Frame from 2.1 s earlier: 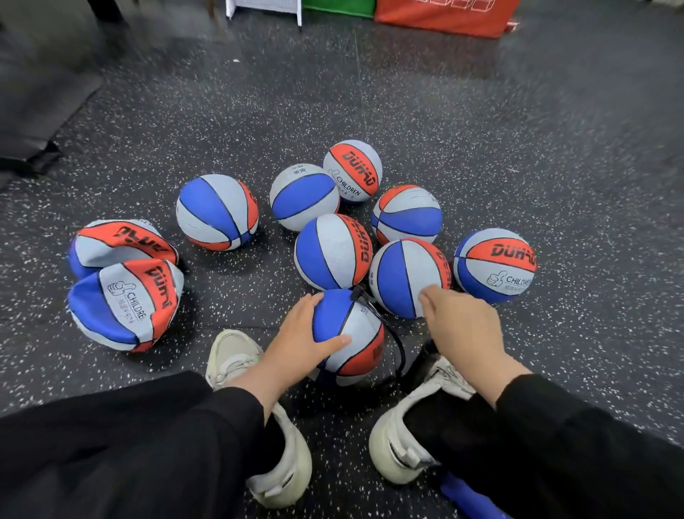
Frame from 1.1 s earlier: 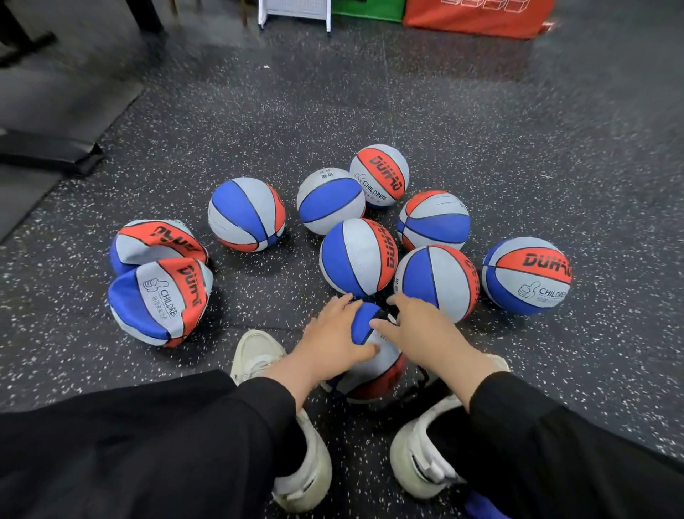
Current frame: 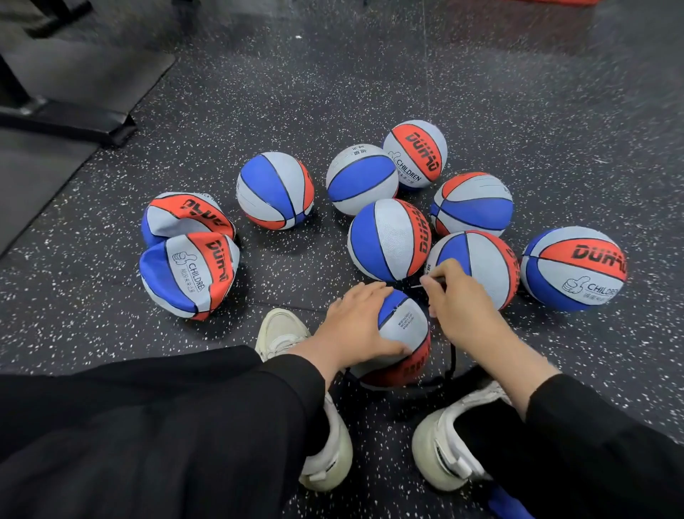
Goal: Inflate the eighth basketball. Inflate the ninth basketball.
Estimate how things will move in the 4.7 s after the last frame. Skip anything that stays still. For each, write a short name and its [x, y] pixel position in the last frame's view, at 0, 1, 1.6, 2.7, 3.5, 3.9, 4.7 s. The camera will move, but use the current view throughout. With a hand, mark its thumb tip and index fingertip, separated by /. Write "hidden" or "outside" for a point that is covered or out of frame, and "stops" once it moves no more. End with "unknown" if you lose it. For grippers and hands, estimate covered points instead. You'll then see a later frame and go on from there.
red, white and blue basketball: [389, 340] [330, 288] [308, 248] [310, 256] stops
deflated red, white and blue basketball: [189, 276] [189, 276] [189, 276] [188, 272] [200, 280] [222, 261] [407, 181]
black hand pump with hose: [466, 377] [504, 360] [492, 365] stops
left hand: [409, 348]/[391, 284] [321, 257]/[290, 261] [313, 245]/[268, 230] [180, 245]/[158, 231] [177, 259]/[167, 244] [215, 224]/[212, 219] [388, 147]/[368, 135]
right hand: [423, 276]/[429, 282] [391, 281]/[395, 281] [387, 287]/[397, 245] [255, 296]/[261, 254] [270, 302]/[272, 266] [304, 271]/[326, 233] [434, 226]/[436, 193]

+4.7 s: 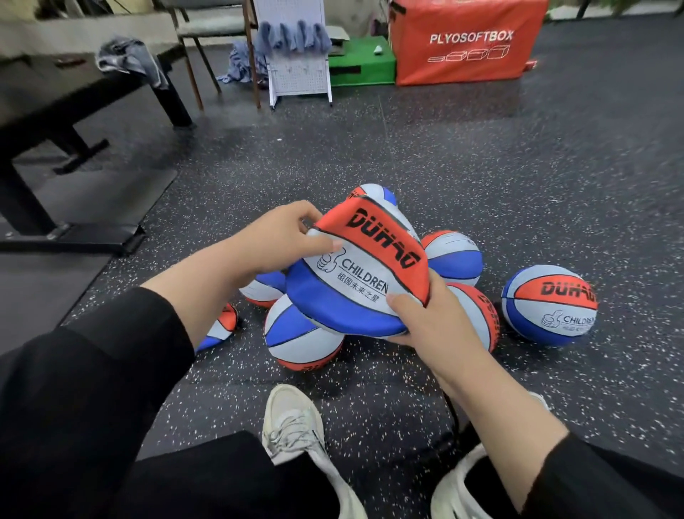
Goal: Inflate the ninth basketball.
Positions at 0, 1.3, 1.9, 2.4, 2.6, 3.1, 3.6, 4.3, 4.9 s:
deflated red, white and blue basketball: [358, 268] [412, 249] [417, 249] [406, 239] [407, 240] [420, 219] [401, 230] [405, 220] [401, 231]
left hand: [345, 240]/[330, 231] [373, 275]/[388, 205] [391, 233]/[392, 246] [365, 222]/[390, 236] [372, 228]/[392, 236] [390, 245]/[357, 162] [351, 219]/[363, 209] [368, 241]/[342, 156] [397, 267]/[371, 180]
right hand: [392, 295]/[389, 268] [461, 232]/[472, 200] [479, 206]/[485, 181] [492, 208]/[479, 183] [484, 197]/[468, 185] [485, 213]/[466, 199] [460, 229]/[439, 212] [449, 226]/[447, 193] [409, 248]/[449, 196]

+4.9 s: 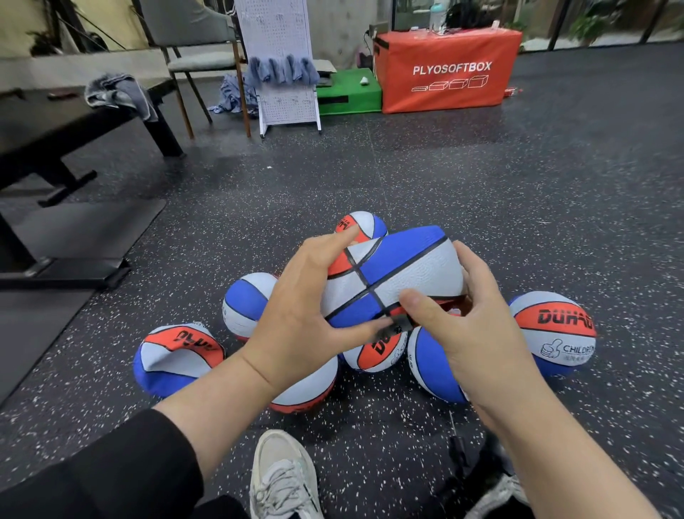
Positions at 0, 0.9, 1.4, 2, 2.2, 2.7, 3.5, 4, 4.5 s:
deflated red, white and blue basketball: [391, 278] [393, 271] [369, 383] [366, 406] [363, 424] [387, 432] [381, 429] stops
black hand pump with hose: [486, 467] [486, 467] [486, 467] [486, 467] [486, 467] [469, 476] [469, 490] stops
left hand: [388, 316]/[357, 226] [397, 348]/[374, 307] [366, 377]/[392, 283] [378, 407]/[384, 331] [383, 424]/[368, 355] [409, 440]/[374, 380] [402, 433]/[364, 379] stops
right hand: [400, 300]/[440, 237] [434, 268]/[414, 253] [394, 364]/[385, 300] [440, 315]/[438, 295] [458, 334]/[462, 334] [459, 491]/[463, 457] [409, 385]/[408, 391] [405, 392]/[410, 407] [401, 393]/[407, 406]

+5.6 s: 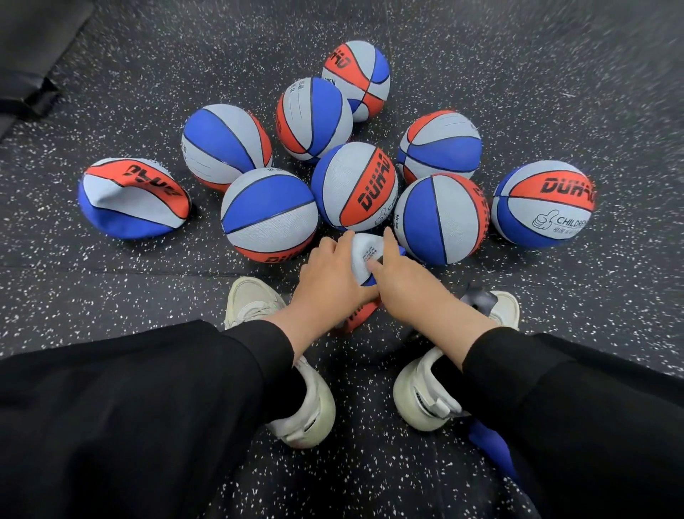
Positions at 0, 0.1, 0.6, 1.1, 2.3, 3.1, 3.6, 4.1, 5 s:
deflated red, white and blue basketball: [360, 280] [359, 277] [358, 277] [382, 267] [371, 289] [363, 284] stops
black hand pump with hose: [470, 305] [452, 322] [435, 329] [460, 309] [451, 324] [445, 326] [467, 306] [444, 327] [458, 304]
left hand: [385, 285]/[355, 234] [383, 288]/[353, 227] [372, 290]/[356, 230] [397, 271]/[378, 215] [379, 285]/[351, 233] [369, 280]/[348, 225] [375, 279]/[346, 224] stops
right hand: [390, 278]/[374, 256] [388, 260]/[385, 236] [388, 253]/[390, 262] [425, 208]/[419, 202] [470, 268]/[465, 277] [456, 296]/[453, 304] [477, 214]/[467, 212] [456, 285]/[447, 292] [472, 219]/[472, 227]

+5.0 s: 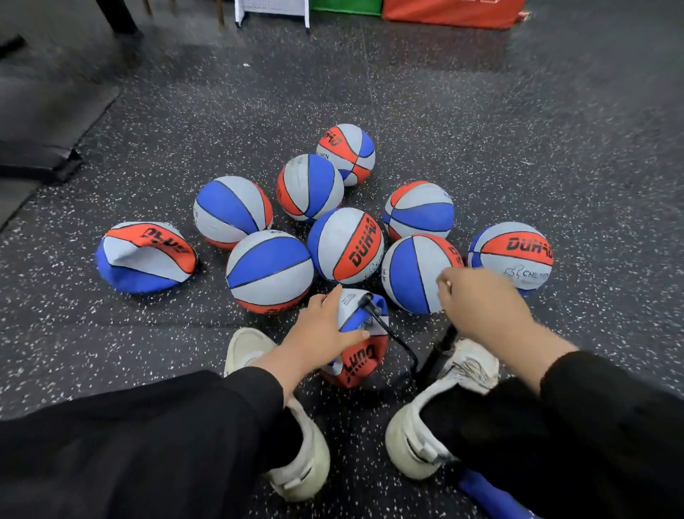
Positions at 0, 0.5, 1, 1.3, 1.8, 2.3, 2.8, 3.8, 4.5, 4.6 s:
black hand pump with hose: [438, 353] [424, 373] [438, 359] [428, 373] [436, 361] [430, 373] [441, 353] [425, 374] stops
right hand: [445, 279]/[446, 285] [414, 332]/[427, 347] [454, 284]/[459, 293] [436, 326]/[437, 338] [425, 286]/[448, 301] [427, 328]/[442, 342] [447, 279]/[461, 288] [409, 327]/[432, 341] [428, 326]/[440, 343] [428, 334]/[439, 353]

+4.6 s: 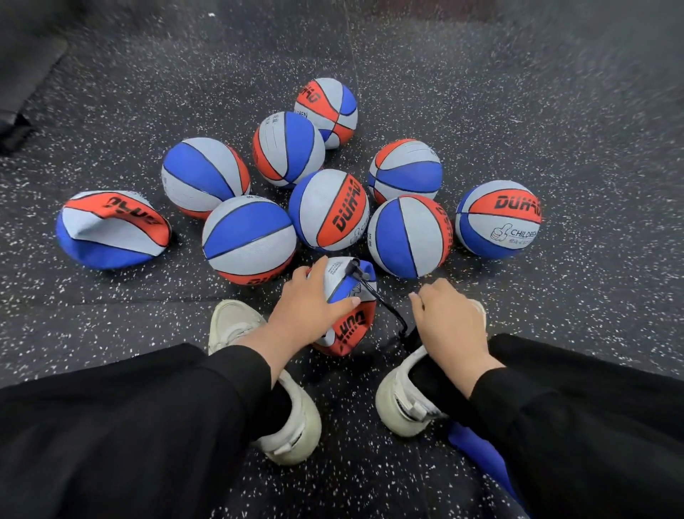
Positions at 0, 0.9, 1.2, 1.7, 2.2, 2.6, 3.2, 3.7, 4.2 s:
black hand pump with hose: [414, 337] [418, 329] [419, 327] [419, 326] [414, 333] [424, 315] [415, 330] [415, 334] [424, 308]
left hand: [358, 298]/[327, 258] [354, 296]/[321, 256] [354, 294]/[319, 255] [355, 295]/[323, 255] [356, 294]/[323, 255] [357, 292]/[322, 256] [358, 292]/[323, 256] [359, 292]/[324, 255] [346, 279]/[318, 254]
right hand: [415, 295]/[427, 313] [416, 275]/[424, 290] [407, 261]/[424, 275] [408, 263]/[433, 290] [394, 281]/[415, 299] [410, 237]/[432, 254] [398, 278]/[418, 292] [403, 280]/[422, 297] [414, 221]/[431, 232]

